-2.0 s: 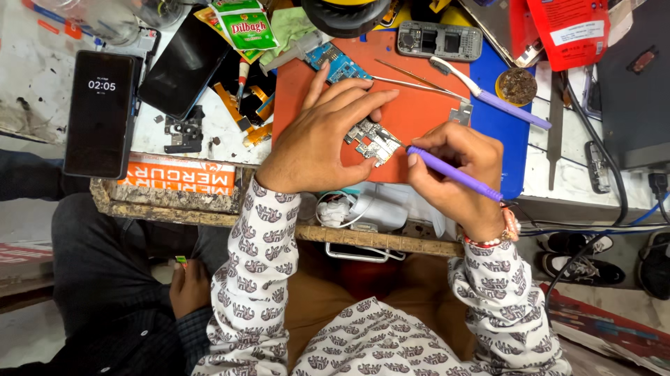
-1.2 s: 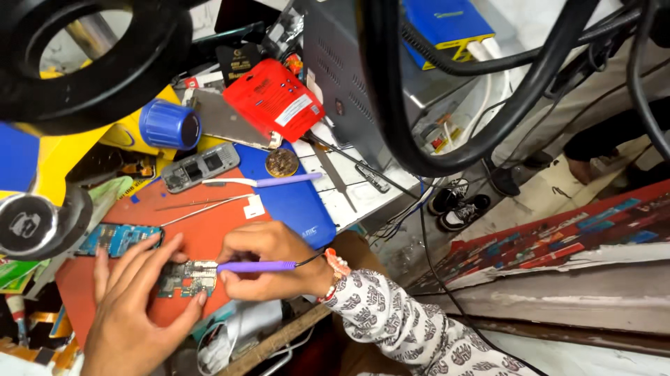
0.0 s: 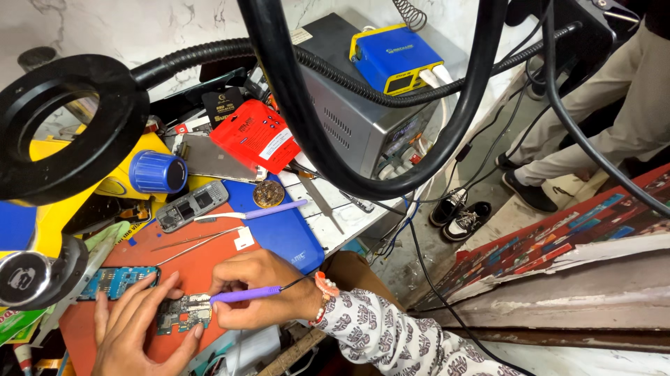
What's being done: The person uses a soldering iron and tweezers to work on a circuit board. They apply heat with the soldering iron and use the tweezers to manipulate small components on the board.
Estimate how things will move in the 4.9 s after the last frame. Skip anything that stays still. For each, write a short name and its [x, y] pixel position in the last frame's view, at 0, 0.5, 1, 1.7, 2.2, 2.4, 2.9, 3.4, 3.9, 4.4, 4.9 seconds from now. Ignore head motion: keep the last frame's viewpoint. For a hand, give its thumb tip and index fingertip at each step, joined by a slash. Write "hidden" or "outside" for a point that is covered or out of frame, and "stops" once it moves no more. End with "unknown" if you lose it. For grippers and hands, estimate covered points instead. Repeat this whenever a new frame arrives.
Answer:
purple-handled soldering iron: [241, 296] [243, 295] [240, 293] [238, 294] [238, 293] [240, 294] [239, 294] [239, 283] [246, 272] [251, 274] [246, 287]
small circuit board with silver shields: [184, 313] [186, 313] [184, 312] [182, 313] [182, 313] [185, 313] [184, 313] [188, 302] [181, 302] [200, 292] [197, 305]
left hand: [197, 333]/[175, 276] [201, 332]/[176, 274] [200, 330]/[175, 273] [197, 332]/[174, 274] [200, 334]/[173, 277] [204, 334]/[175, 276] [205, 330]/[176, 276] [200, 319]/[162, 273] [197, 319]/[159, 309] [205, 315]/[181, 302] [183, 333]/[167, 320]
right hand: [218, 310]/[221, 299] [219, 308]/[221, 298] [216, 307]/[218, 297] [217, 307]/[218, 297] [217, 307]/[217, 296] [217, 307]/[218, 296] [220, 310]/[222, 298] [216, 300]/[217, 290] [214, 282]/[217, 276] [226, 290]/[227, 280] [220, 303]/[223, 290]

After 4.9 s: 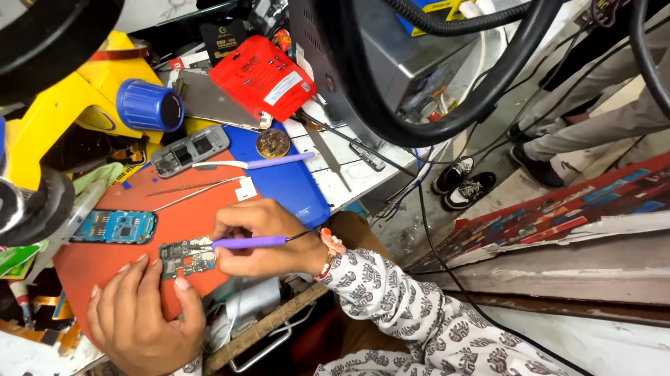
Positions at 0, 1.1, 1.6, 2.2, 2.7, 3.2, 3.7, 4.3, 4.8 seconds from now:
purple-handled soldering iron: [245, 242] [249, 221] [259, 215] [248, 216] [247, 222] [249, 223] [250, 222] [247, 227] [262, 213]
small circuit board with silver shields: [187, 257] [167, 260] [194, 255] [171, 263] [171, 263] [174, 262] [168, 268] [171, 269] [173, 269]
left hand: [172, 285]/[154, 271] [155, 283]/[134, 270] [180, 274]/[158, 263] [167, 281]/[126, 260] [167, 279]/[126, 257] [168, 279]/[129, 258] [163, 285]/[126, 265] [166, 287]/[133, 266] [168, 285]/[135, 265]
right hand: [216, 257]/[220, 244] [211, 231]/[214, 223] [227, 226]/[229, 220] [216, 232]/[216, 226] [212, 234]/[214, 227] [212, 235]/[215, 230] [214, 237]/[216, 229] [213, 241]/[216, 234] [228, 224]/[238, 222]

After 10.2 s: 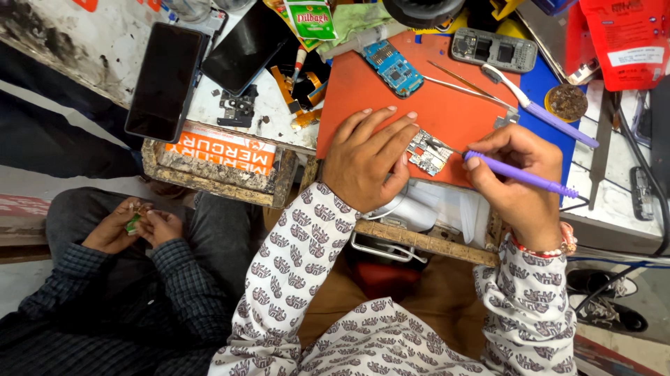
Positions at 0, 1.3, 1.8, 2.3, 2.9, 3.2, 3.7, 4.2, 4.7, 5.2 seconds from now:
purple-handled soldering iron: [514, 172] [520, 173] [517, 173] [517, 175] [516, 176] [518, 176] [541, 176] [606, 153] [505, 180] [506, 183]
left hand: [400, 157]/[414, 123] [396, 151]/[399, 134] [396, 150]/[400, 131] [397, 153]/[398, 134] [397, 153]/[397, 138] [399, 153]/[399, 138] [399, 153]/[401, 136] [401, 154]/[404, 135] [428, 179]/[404, 122] [429, 175]/[402, 119]
right hand: [469, 157]/[477, 154] [474, 159]/[479, 154] [472, 158]/[479, 154] [473, 160]/[481, 155] [472, 161]/[478, 159] [475, 161]/[482, 158] [514, 139]/[519, 142] [595, 134]/[596, 124] [471, 160]/[481, 148] [468, 163]/[476, 162]

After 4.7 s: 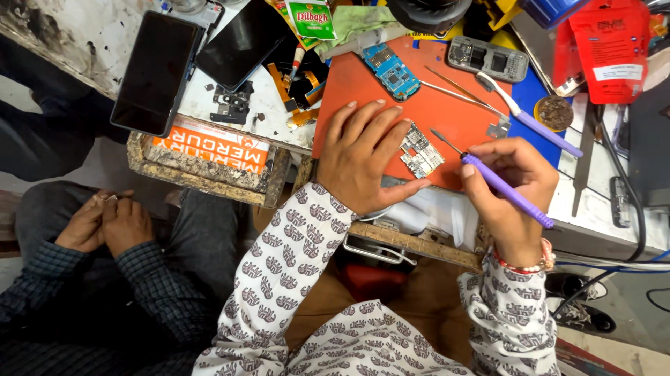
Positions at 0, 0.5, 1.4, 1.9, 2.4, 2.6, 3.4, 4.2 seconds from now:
purple-handled soldering iron: [500, 186] [500, 189] [499, 186] [503, 190] [497, 189] [495, 190] [491, 199] [485, 193]
left hand: [423, 182]/[403, 123] [425, 178]/[401, 120] [426, 176]/[404, 119] [426, 179]/[405, 121] [423, 183]/[409, 128] [421, 179]/[411, 129] [424, 173]/[418, 107] [421, 168]/[407, 100]
right hand: [468, 164]/[478, 152] [464, 167]/[471, 166] [462, 163]/[469, 163] [464, 167]/[471, 166] [460, 167]/[468, 165] [461, 166]/[469, 161] [466, 175]/[472, 167] [457, 170]/[461, 166]

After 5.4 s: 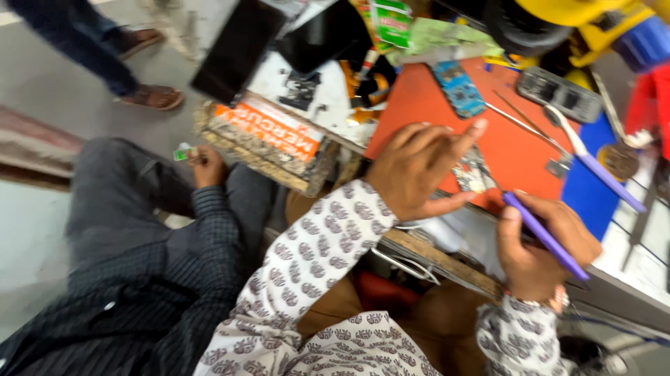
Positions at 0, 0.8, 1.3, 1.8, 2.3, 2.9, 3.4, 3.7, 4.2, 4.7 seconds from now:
purple-handled soldering iron: [540, 231] [539, 196] [548, 235] [552, 222] [548, 222] [546, 221] [548, 220] stops
left hand: [472, 195]/[478, 122] [473, 191]/[474, 106] [457, 186]/[476, 129] [442, 178]/[471, 129] stops
right hand: [516, 204]/[518, 199] [530, 202]/[529, 190] [524, 209]/[528, 198] [524, 205]/[527, 192] [519, 204]/[522, 192] [519, 202]/[523, 192] [521, 198]/[521, 192] stops

